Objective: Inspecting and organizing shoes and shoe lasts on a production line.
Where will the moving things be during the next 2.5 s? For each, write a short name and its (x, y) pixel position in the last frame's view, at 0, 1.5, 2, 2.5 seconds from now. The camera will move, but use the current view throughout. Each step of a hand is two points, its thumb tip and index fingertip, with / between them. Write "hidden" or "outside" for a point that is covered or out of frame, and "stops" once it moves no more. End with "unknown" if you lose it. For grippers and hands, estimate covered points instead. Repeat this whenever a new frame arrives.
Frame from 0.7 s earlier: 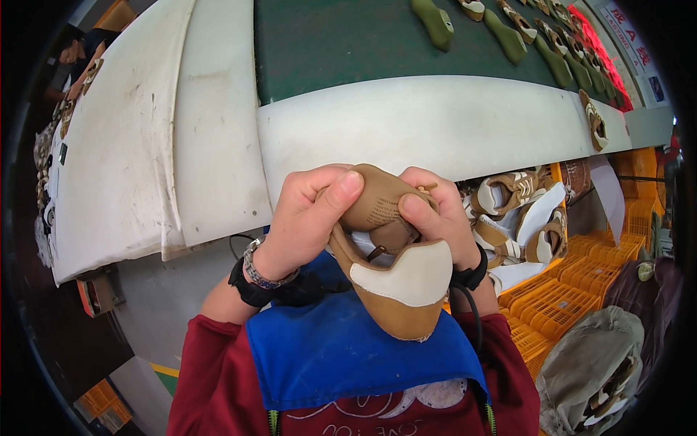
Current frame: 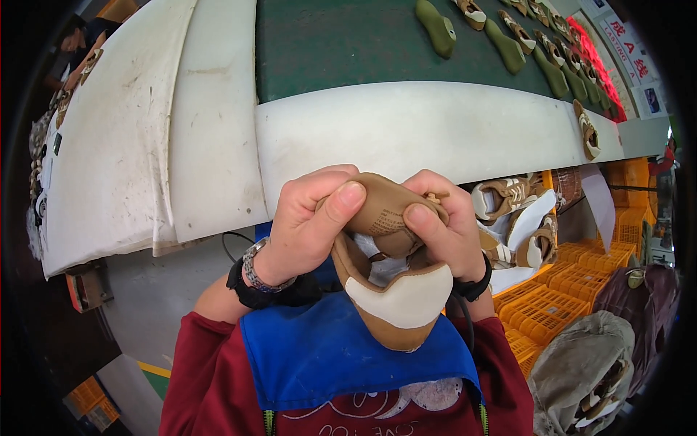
brown and white sneaker: (392, 264) (394, 274) (394, 274) (391, 240)
left hand: (361, 186)/(369, 210) (370, 201)/(368, 222) (373, 204)/(377, 219) (371, 179)/(375, 179)
right hand: (405, 213)/(393, 203) (406, 232)/(399, 208) (408, 232)/(404, 208) (390, 225)/(400, 167)

